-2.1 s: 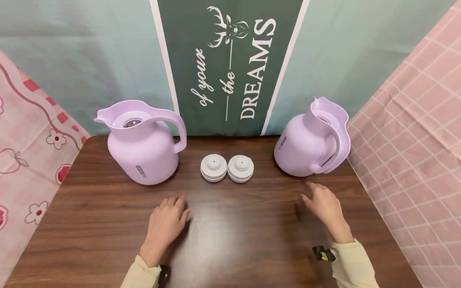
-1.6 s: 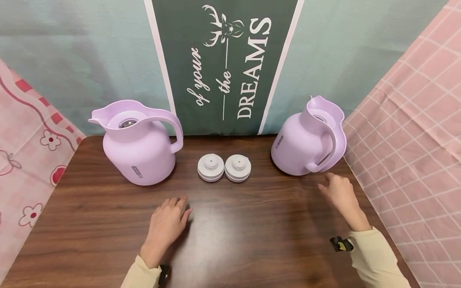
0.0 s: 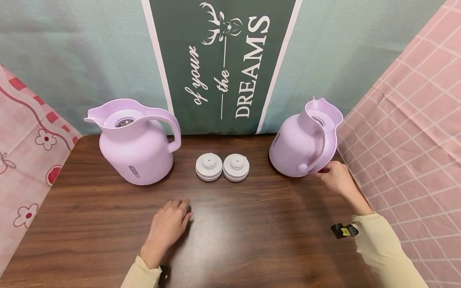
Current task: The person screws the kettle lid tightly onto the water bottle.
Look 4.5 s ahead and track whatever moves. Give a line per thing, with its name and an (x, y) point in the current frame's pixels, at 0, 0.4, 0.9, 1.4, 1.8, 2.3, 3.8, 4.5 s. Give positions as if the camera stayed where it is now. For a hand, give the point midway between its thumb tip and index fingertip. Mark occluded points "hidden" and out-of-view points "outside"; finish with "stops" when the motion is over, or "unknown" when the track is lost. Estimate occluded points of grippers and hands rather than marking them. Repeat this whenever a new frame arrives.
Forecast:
lilac thermos kettle: (304, 141) (303, 144) (303, 149) (299, 155) (296, 159) (296, 160) (282, 181) (268, 189)
right hand: (321, 175) (318, 177) (315, 183) (310, 191) (305, 196) (303, 198) (289, 227) (277, 239)

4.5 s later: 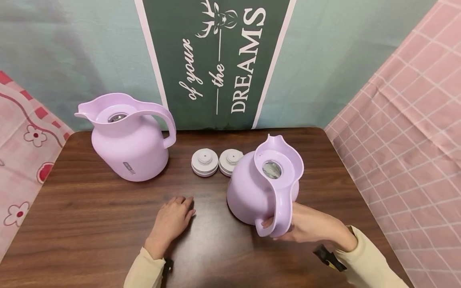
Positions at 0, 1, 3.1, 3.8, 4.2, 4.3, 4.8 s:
lilac thermos kettle: (264, 185) (257, 184) (252, 179) stops
right hand: (273, 234) (264, 233) stops

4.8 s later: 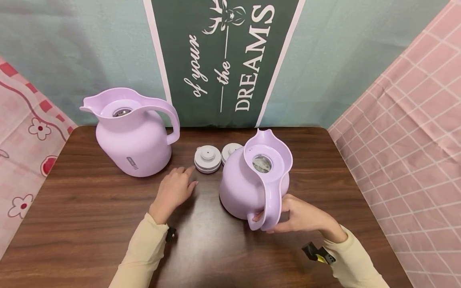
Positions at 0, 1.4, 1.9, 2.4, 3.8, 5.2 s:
white and lilac kettle lid: (207, 159) (212, 158) (212, 159) (211, 159) (210, 167) (208, 172)
left hand: (198, 176) (215, 158) (215, 159) (214, 160) (213, 165) (210, 170)
right hand: (269, 231) (269, 229) (269, 227) (271, 228) (281, 224) (280, 223)

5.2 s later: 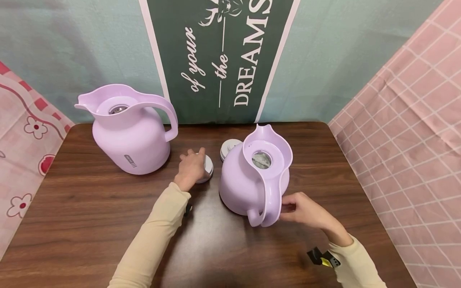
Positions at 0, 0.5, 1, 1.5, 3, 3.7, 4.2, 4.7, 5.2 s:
white and lilac kettle lid: (206, 168) (206, 169) (205, 169) (203, 169) (197, 160) (200, 155) (203, 145) (212, 133) (227, 130)
left hand: (208, 166) (208, 166) (207, 166) (207, 166) (198, 160) (199, 154) (203, 147) (213, 137) (229, 132)
right hand: (279, 219) (283, 209) (279, 193) stops

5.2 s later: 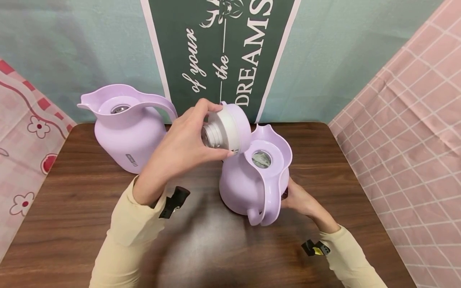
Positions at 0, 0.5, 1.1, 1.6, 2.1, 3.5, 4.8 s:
white and lilac kettle lid: (228, 130) (246, 126) (262, 131) (271, 140) (272, 144) (272, 147) (273, 150)
left hand: (230, 131) (248, 125) (262, 127) (270, 136) (271, 141) (273, 138) (287, 144)

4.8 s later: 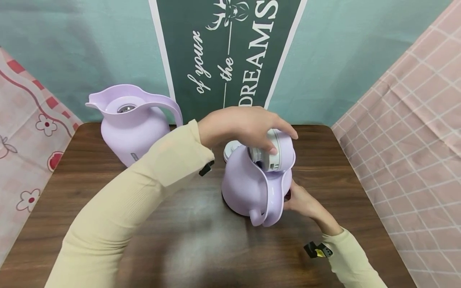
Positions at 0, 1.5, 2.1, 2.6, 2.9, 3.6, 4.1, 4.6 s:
left hand: (291, 145) (270, 149) (277, 145) (276, 144) (275, 144) (272, 145) (270, 146) (265, 146)

